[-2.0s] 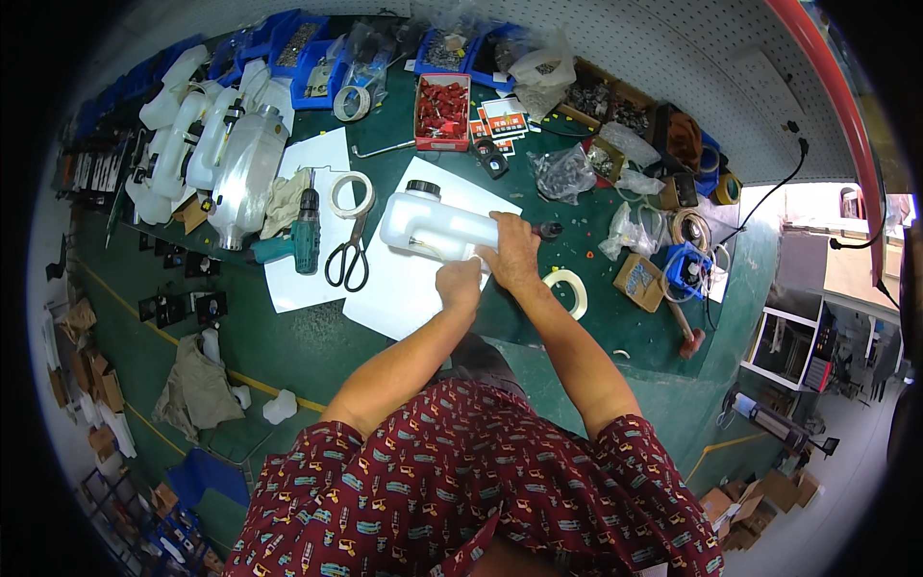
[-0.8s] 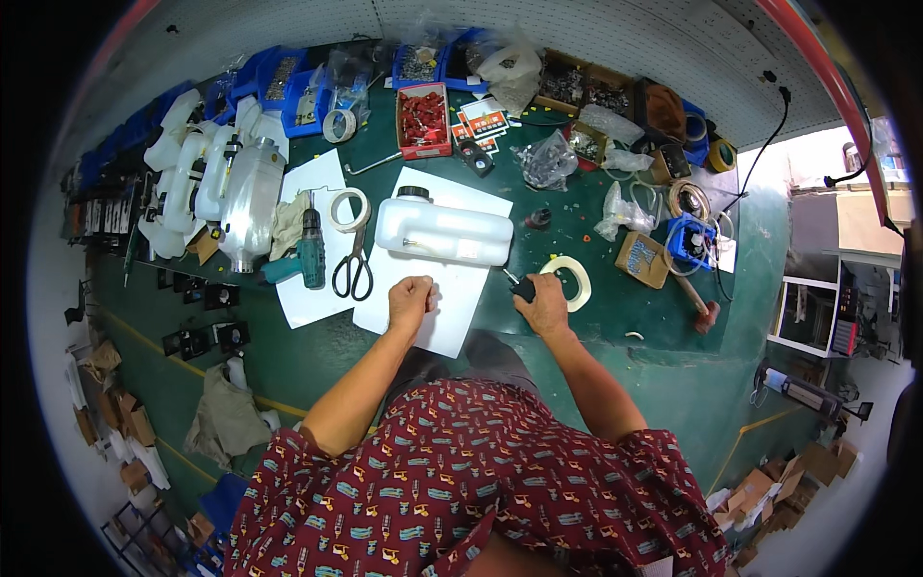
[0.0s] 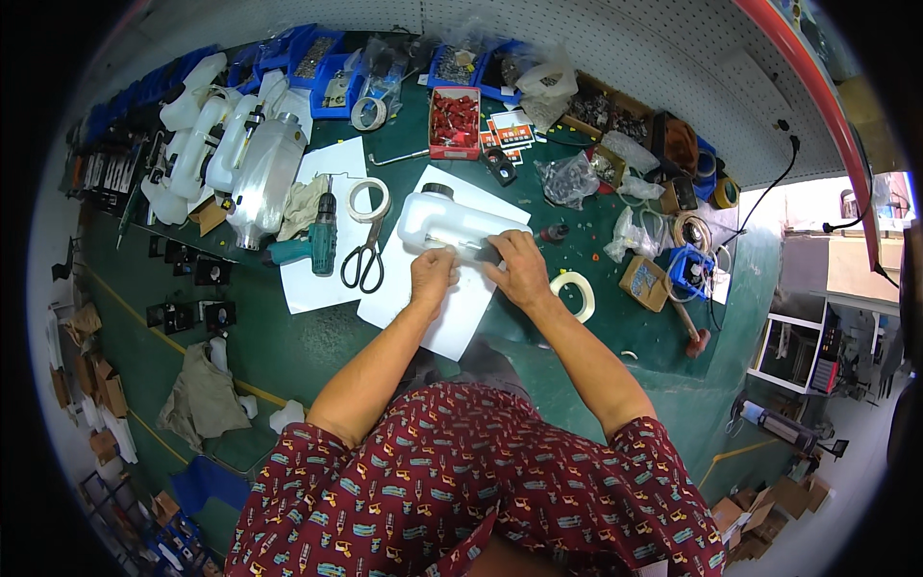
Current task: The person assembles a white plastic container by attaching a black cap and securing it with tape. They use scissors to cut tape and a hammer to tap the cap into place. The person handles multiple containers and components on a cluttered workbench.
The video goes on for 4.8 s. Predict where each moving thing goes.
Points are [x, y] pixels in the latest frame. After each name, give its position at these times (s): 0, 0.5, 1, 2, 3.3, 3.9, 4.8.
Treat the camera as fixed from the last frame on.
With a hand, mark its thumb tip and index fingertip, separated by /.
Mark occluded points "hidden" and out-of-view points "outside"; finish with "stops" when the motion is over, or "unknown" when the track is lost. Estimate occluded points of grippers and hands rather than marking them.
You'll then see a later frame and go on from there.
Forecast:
black block with metal stem: [486, 251] [487, 253] [497, 261] [528, 296] hidden hidden hidden
small dark bottle with red nozzle: [554, 234] [554, 234] [554, 234] [554, 234] [490, 259] stops
right hand: [489, 267]/[491, 239] [491, 270]/[492, 240] [496, 277]/[507, 250] [518, 301]/[537, 284] [489, 276]/[492, 252] [492, 274]/[495, 253] [490, 277]/[493, 262]

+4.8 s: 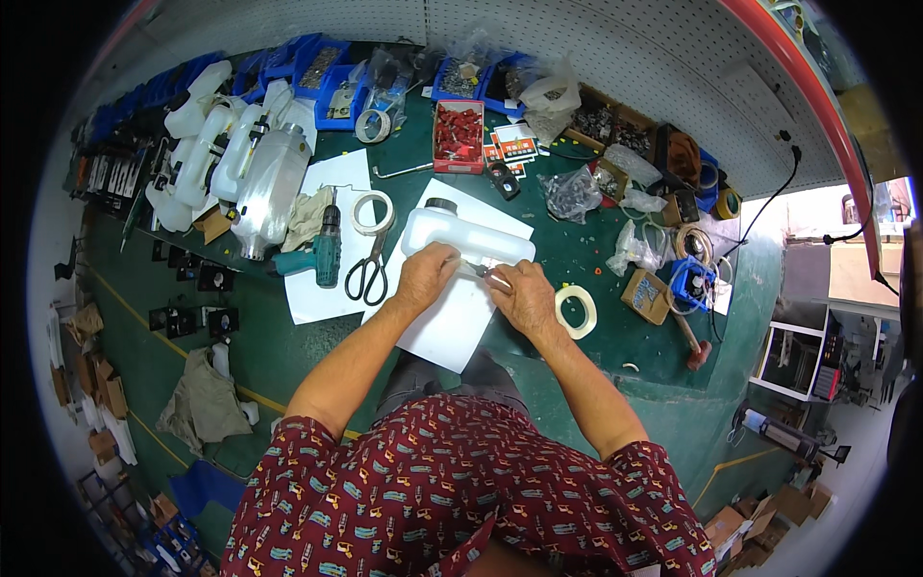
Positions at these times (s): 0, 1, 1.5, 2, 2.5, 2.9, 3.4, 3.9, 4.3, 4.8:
black block with metal stem: hidden [527, 316] [527, 309] [486, 291] [483, 288] stops
small dark bottle with red nozzle: [495, 276] [570, 261] stops
left hand: [454, 263]/[453, 255] [437, 282]/[438, 281] [451, 260]/[458, 265] [452, 257]/[460, 264] [454, 255]/[462, 262] [456, 258]/[462, 264] [456, 260]/[463, 265] [454, 264]/[461, 269] [444, 265]/[447, 260] [440, 266]/[442, 266]
right hand: [493, 292]/[496, 277] [570, 279]/[587, 266] [515, 315]/[532, 295] [471, 300]/[485, 277] [469, 296]/[482, 273] stops

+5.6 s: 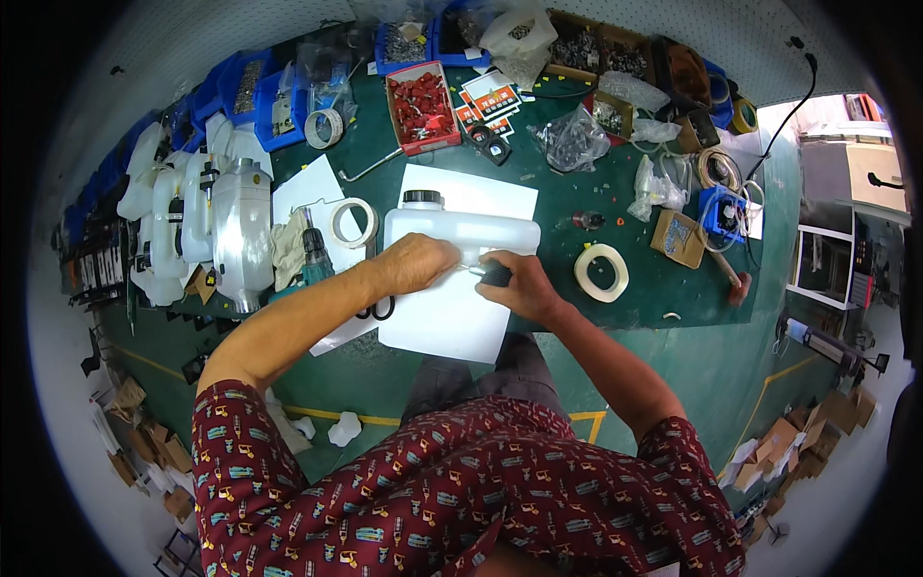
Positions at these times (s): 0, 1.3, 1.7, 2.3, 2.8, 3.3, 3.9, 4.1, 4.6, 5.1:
left hand: [446, 265]/[444, 265] [440, 269]/[446, 265] [433, 267]/[438, 266] [435, 269]/[436, 268] [439, 275]/[437, 272] [447, 270]/[443, 266] [485, 286]/[480, 289] [496, 261]/[498, 279] [485, 247]/[496, 267] [483, 245]/[493, 266]
right hand: [481, 289]/[485, 263] [479, 288]/[480, 263] [478, 288]/[480, 264] [475, 289]/[480, 270] [475, 292]/[478, 271] [483, 293]/[486, 264] [501, 279]/[500, 242] [507, 280]/[508, 237] [515, 274]/[520, 223] [511, 273]/[521, 223]

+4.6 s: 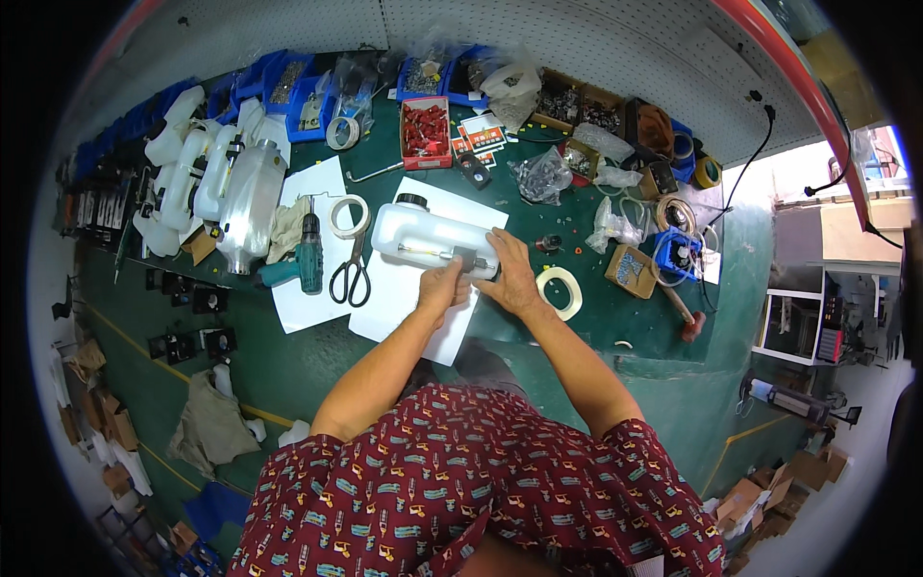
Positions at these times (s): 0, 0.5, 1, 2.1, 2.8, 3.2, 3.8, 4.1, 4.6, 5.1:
cream tape roll: [558, 293] [558, 293] [555, 290] [510, 312] [441, 348] [444, 335] [458, 301] [459, 298] stops
left hand: [457, 256]/[464, 276] [455, 254]/[462, 275] [447, 260]/[455, 281] [510, 342]/[504, 326] [446, 350]/[441, 351] [447, 321]/[450, 338] [456, 294]/[463, 314] [456, 291]/[463, 311] [463, 286]/[469, 307] [460, 283]/[467, 303]
right hand: [480, 283]/[489, 236] [476, 282]/[490, 236] [536, 316]/[547, 293] [524, 327]/[526, 310] [458, 346]/[461, 338] [475, 261]/[481, 249] [470, 218]/[475, 209] [473, 220]/[474, 215] [479, 219]/[474, 209] [470, 216]/[470, 201]

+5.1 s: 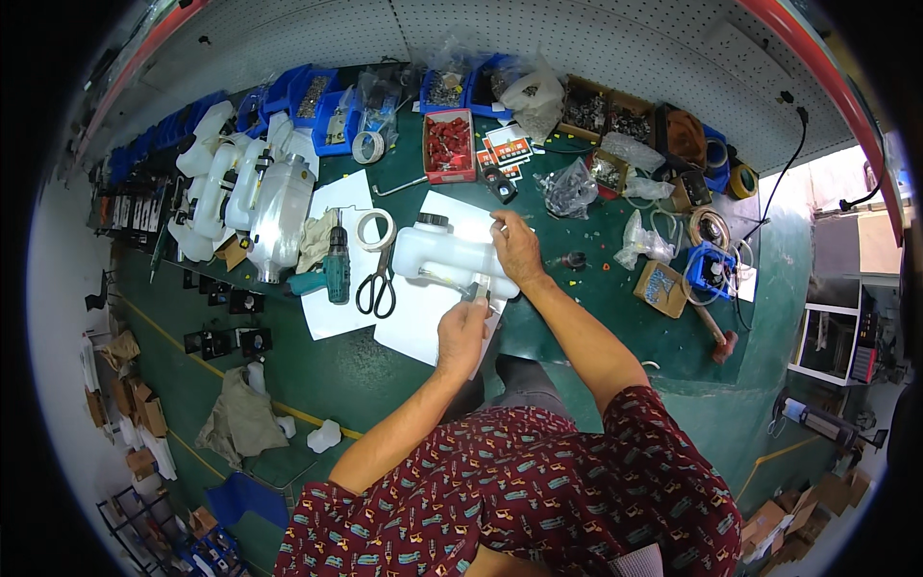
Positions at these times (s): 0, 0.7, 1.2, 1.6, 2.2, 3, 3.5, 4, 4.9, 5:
cream tape roll: [480, 309] [478, 310] [475, 306] [447, 294] [454, 292] [468, 304] [474, 305] stops
left hand: [480, 300]/[487, 320] [476, 302]/[484, 321] [474, 294]/[481, 315] [456, 270]/[458, 295] [462, 260]/[465, 285] [473, 288]/[473, 308] [476, 290]/[478, 310] [479, 302]/[481, 320] stops
right hand: [494, 231]/[494, 216] [497, 232]/[499, 213] [503, 266]/[500, 236] [442, 312]/[462, 290] [480, 308]/[488, 284] [493, 286]/[496, 272] [493, 286]/[493, 268] [492, 286]/[489, 258] stops

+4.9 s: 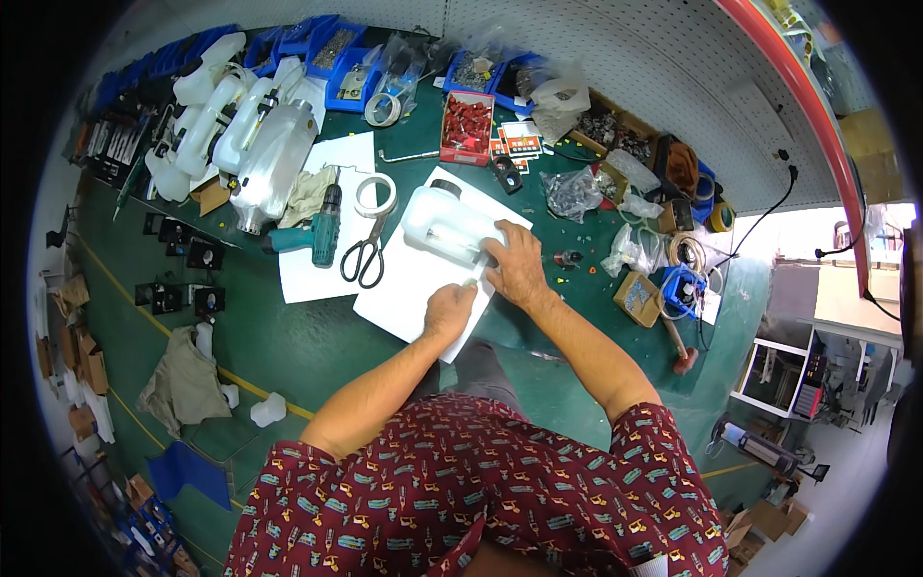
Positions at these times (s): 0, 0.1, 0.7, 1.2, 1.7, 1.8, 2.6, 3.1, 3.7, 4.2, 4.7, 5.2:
white plastic tank with black cap: [454, 228] [454, 228] [453, 228] [457, 230] [456, 231] [455, 229] [458, 228] [465, 222] [431, 373] [439, 267] [445, 263] [441, 246]
black block with metal stem: [489, 258] [489, 258] [488, 256] [490, 255] [488, 254] [488, 251] [489, 245] [506, 227] [505, 383] [479, 297] [480, 278] [481, 269]
cream tape roll: [469, 291] [469, 291] [475, 279] [475, 282] [477, 279] [476, 278] [480, 281] [472, 308] [471, 281] [511, 165] [496, 204] [478, 283]
left hand: [471, 286]/[465, 306] [470, 282]/[464, 306] [475, 269]/[470, 296] [475, 270]/[468, 293] [476, 269]/[469, 297] [477, 268]/[470, 297] [483, 281]/[481, 295] [473, 297]/[473, 320] [462, 289]/[478, 286] [526, 156]/[527, 161] [506, 206]/[508, 200] [484, 300]/[490, 283]
right hand: [492, 271]/[486, 245] [493, 271]/[486, 245] [488, 271]/[484, 243] [506, 256]/[502, 226] [481, 274]/[494, 209] [481, 275]/[495, 209] [490, 261]/[498, 203] [508, 243]/[508, 202] [516, 390]/[472, 312] [476, 306]/[470, 254] [470, 281]/[485, 230] [472, 280]/[489, 218]

